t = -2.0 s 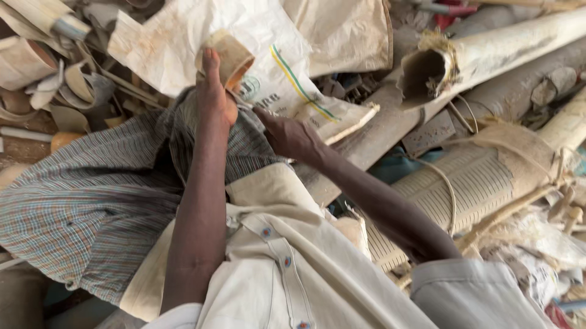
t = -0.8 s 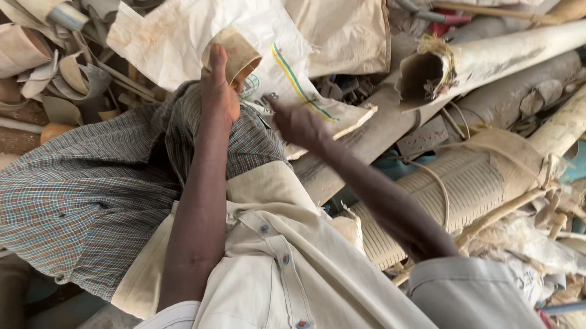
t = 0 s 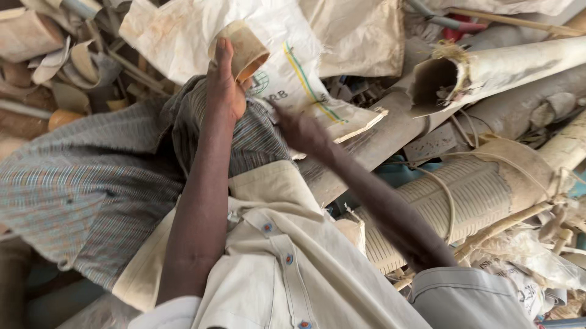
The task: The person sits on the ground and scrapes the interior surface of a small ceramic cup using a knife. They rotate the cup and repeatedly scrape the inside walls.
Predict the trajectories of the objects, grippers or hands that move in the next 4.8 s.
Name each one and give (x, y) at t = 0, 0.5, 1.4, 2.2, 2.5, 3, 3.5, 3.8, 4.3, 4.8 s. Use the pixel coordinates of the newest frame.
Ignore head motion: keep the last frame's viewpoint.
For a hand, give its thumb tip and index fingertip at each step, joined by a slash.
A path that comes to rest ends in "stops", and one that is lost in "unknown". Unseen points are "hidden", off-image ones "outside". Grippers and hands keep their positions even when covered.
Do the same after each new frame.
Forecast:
beige cup-like pipe piece: (242, 50) (242, 53) (235, 46) (245, 53) (241, 49) (241, 50) (251, 53) (279, 66) (365, 147) (327, 86)
green-handled knife: (274, 109) (284, 87) (281, 84) (280, 81) (283, 79) (280, 99) (283, 115) (370, 168) (424, 196) (364, 168)
left hand: (227, 44)/(228, 41) (221, 48)/(222, 40) (207, 46)/(218, 44) (219, 42)/(223, 44) (219, 45)/(225, 43) (221, 46)/(228, 45) (231, 49)/(225, 46) (288, 70)/(249, 51) (353, 172)/(362, 127) (327, 98)/(307, 68)
right hand: (283, 115)/(276, 89) (283, 109)/(278, 87) (293, 102)/(277, 82) (297, 96)/(280, 80) (295, 102)/(282, 85) (294, 110)/(285, 92) (292, 133)/(286, 109) (362, 176)/(365, 151) (411, 210)/(410, 208) (358, 184)/(359, 166)

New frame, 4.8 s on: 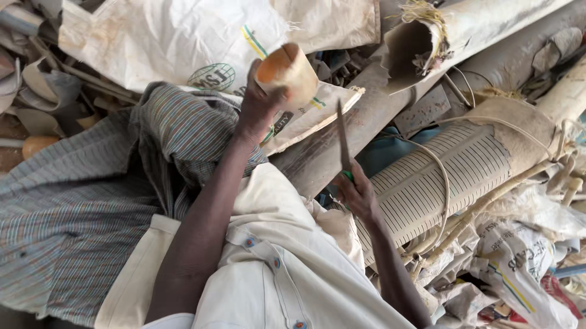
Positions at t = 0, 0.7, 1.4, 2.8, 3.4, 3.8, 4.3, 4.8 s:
beige cup-like pipe piece: (287, 75) (161, 78) (101, 101) (78, 133) (59, 143) (78, 137) (77, 146) (81, 143)
green-handled knife: (345, 155) (197, 136) (159, 158) (143, 185) (128, 200) (132, 193) (142, 192) (142, 197)
left hand: (287, 91)/(265, 57) (118, 103)/(142, 68) (54, 135)/(101, 83) (35, 168)/(74, 121) (21, 183)/(61, 126) (40, 177)/(74, 123) (41, 182)/(70, 132) (46, 175)/(70, 129)
right hand: (340, 174)/(340, 154) (205, 153)/(198, 124) (164, 166)/(152, 145) (158, 196)/(144, 174) (137, 210)/(131, 198) (137, 196)/(119, 183) (152, 199)/(143, 178) (145, 198)/(125, 173)

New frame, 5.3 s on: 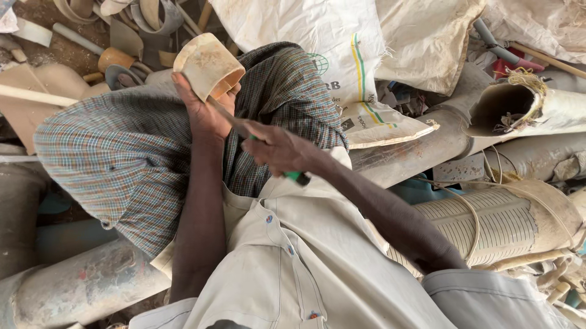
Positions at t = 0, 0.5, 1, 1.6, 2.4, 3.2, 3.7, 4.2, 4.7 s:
beige cup-like pipe piece: (209, 67) (205, 63) (212, 69) (200, 67) (220, 72) (198, 65) (201, 64) (174, 57) (184, 62)
green-handled knife: (244, 131) (241, 127) (252, 114) (238, 119) (249, 105) (236, 120) (248, 108) (238, 131) (252, 118)
left hand: (174, 80)/(203, 54) (170, 84)/(201, 57) (173, 85)/(204, 59) (169, 84)/(201, 58) (176, 80)/(208, 59) (166, 79)/(196, 58) (158, 81)/(187, 54) (142, 85)/(168, 51) (151, 88)/(161, 57)
right hand: (255, 138)/(244, 115) (251, 139)/(247, 120) (255, 133)/(250, 109) (249, 134)/(242, 107) (252, 128)/(248, 104) (253, 126)/(246, 101) (254, 136)/(250, 109) (257, 146)/(249, 120) (258, 141)/(250, 118)

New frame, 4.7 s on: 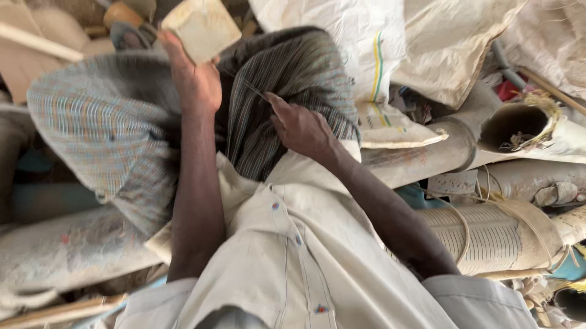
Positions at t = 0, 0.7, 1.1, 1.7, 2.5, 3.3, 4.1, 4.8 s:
beige cup-like pipe piece: (201, 28) (185, 24) (206, 34) (222, 37) (226, 42) (221, 53) (213, 44) (219, 46)
green-handled knife: (266, 99) (268, 104) (275, 81) (260, 104) (268, 89) (262, 100) (245, 94) (262, 79)
left hand: (164, 50)/(177, 20) (148, 47)/(161, 25) (172, 48)/(197, 26) (192, 48)/(212, 32) (204, 45)/(212, 33) (200, 48)/(203, 38) (193, 43)/(201, 39) (200, 54)/(203, 44)
right hand: (269, 123)/(265, 98) (272, 127)/(269, 96) (275, 98)/(277, 67) (265, 121)/(261, 93) (268, 107)/(266, 82) (266, 104)/(261, 85) (254, 100)/(249, 82) (260, 93)/(257, 78)

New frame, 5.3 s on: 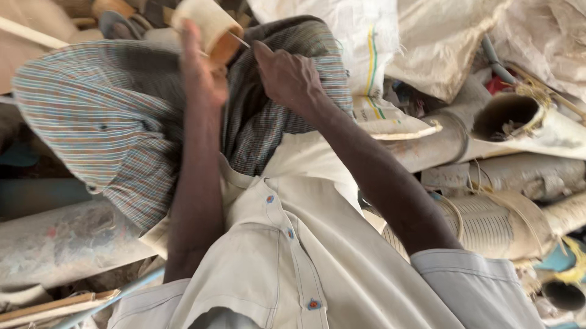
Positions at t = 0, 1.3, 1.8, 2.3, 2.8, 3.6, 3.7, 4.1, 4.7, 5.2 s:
beige cup-like pipe piece: (209, 30) (196, 36) (180, 22) (180, 29) (184, 31) (177, 30) (181, 27) (176, 25) (177, 29) (169, 25)
green-handled knife: (255, 51) (252, 77) (252, 72) (256, 76) (263, 82) (257, 84) (252, 86) (251, 76) (226, 93) (229, 78)
left hand: (187, 33)/(196, 23) (179, 30)/(181, 26) (170, 25)/(163, 21) (165, 29)/(160, 16) (170, 28)/(159, 21) (171, 23)/(158, 17) (170, 20)/(156, 17) (166, 19)/(160, 8) (156, 11)/(155, 12) (150, 18)/(160, 19)
right hand: (267, 68)/(264, 60) (250, 96)/(248, 67) (257, 94)/(256, 68) (260, 95)/(257, 71) (259, 94)/(257, 75) (252, 97)/(247, 83) (252, 94)/(248, 81) (248, 85)/(243, 69) (234, 84)/(229, 69) (229, 81)/(226, 67)

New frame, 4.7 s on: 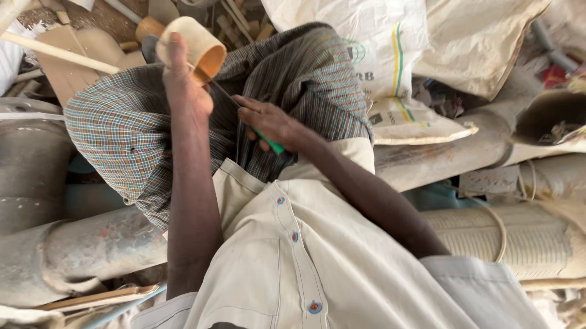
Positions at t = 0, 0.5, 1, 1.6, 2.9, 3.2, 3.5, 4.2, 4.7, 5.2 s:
beige cup-like pipe piece: (193, 49) (187, 46) (197, 48) (197, 48) (205, 59) (210, 55) (213, 63) (216, 57) (217, 56) (211, 58)
green-handled knife: (238, 107) (241, 92) (251, 84) (236, 96) (261, 108) (245, 107) (245, 109) (264, 109) (259, 111) (253, 122)
left hand: (172, 37)/(175, 35) (168, 43)/(181, 40) (177, 41)/(186, 37) (181, 42)/(187, 39) (190, 47)/(194, 45) (194, 48)/(200, 49) (195, 51)/(198, 48) (202, 47)/(200, 52) (201, 48)/(199, 52) (206, 46)/(192, 46)
right hand: (243, 99)/(241, 83) (241, 96)/(239, 81) (241, 88)/(242, 75) (246, 97)/(245, 86) (256, 105)/(253, 93) (256, 113)/(251, 100) (256, 109)/(252, 97) (260, 112)/(259, 99) (259, 112)/(261, 99) (263, 117)/(263, 106)

